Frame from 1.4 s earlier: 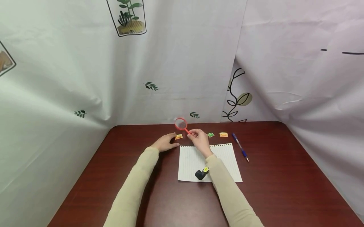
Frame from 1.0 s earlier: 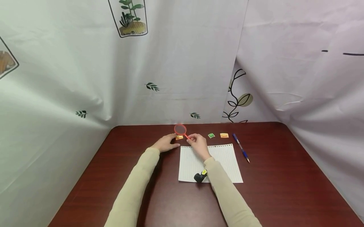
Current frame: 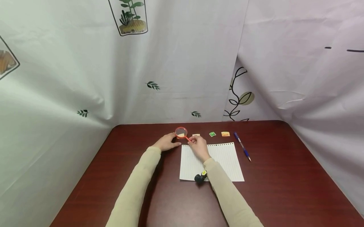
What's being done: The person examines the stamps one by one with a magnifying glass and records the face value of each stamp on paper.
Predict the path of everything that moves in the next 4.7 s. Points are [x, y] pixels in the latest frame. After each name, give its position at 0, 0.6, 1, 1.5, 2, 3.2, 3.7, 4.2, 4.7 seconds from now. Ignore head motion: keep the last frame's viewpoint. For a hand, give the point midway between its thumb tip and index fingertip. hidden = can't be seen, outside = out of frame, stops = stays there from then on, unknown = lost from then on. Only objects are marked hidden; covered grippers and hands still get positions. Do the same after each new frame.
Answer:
red magnifying glass: [183, 134] [183, 134] [183, 134] [182, 130] [182, 124] [221, 112] [247, 117] [266, 128] [266, 135]
right hand: [186, 142] [186, 143] [186, 142] [185, 138] [186, 133] [227, 123] [254, 128] [274, 138] [274, 146]

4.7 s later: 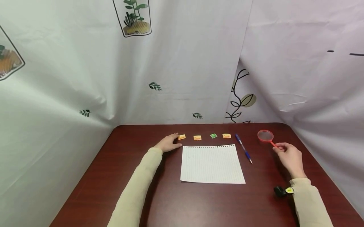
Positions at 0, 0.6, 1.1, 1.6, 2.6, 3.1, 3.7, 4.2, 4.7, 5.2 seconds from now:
red magnifying glass: [267, 137] [266, 142] [265, 144] stops
left hand: [178, 141] [178, 141] [178, 141] [178, 141] [182, 147] [185, 158] [183, 163] stops
right hand: [275, 148] [275, 152] [274, 154] [273, 157] [273, 151] [259, 152] [251, 156] [246, 159] [244, 160] [244, 153]

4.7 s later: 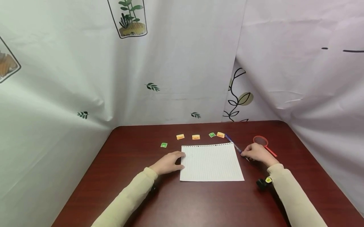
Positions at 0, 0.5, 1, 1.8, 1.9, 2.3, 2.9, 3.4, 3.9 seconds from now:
blue ballpoint pen: [237, 148] [240, 141] [235, 135] [233, 140] [231, 140] [224, 142] [214, 144] [211, 144] [208, 145]
right hand: [243, 158] [243, 151] [234, 146] [222, 147] [220, 147] [213, 149] [203, 151] [200, 152] [199, 152]

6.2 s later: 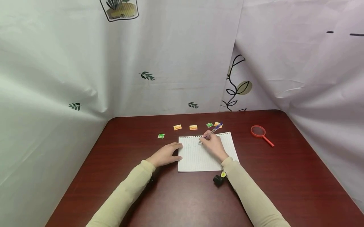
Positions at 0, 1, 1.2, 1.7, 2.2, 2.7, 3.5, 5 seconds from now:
blue ballpoint pen: [211, 133] [209, 134] [209, 134] [209, 134] [209, 134] [210, 134] [210, 133] [240, 121]
right hand: [200, 140] [198, 141] [199, 141] [198, 142] [199, 141] [199, 142] [201, 141] [231, 130]

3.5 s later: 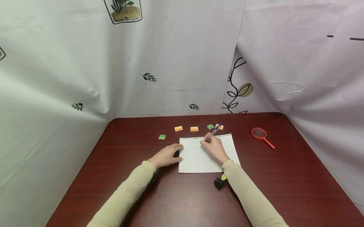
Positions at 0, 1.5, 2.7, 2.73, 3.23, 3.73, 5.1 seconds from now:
blue ballpoint pen: [211, 135] [241, 123] [246, 132] [246, 132] [245, 137] [244, 137] [241, 139]
right hand: [201, 143] [232, 132] [246, 141] [246, 141] [245, 146] stops

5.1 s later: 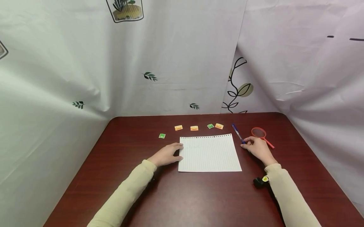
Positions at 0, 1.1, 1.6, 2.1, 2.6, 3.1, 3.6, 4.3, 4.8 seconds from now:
red magnifying glass: [261, 135] [261, 135] [261, 135] [261, 135] [261, 135] [261, 136] [260, 134] [247, 114] [226, 109]
right hand: [243, 144] [248, 139] [262, 138] [267, 143] [266, 144] [265, 144] [265, 141] [252, 121] [230, 116]

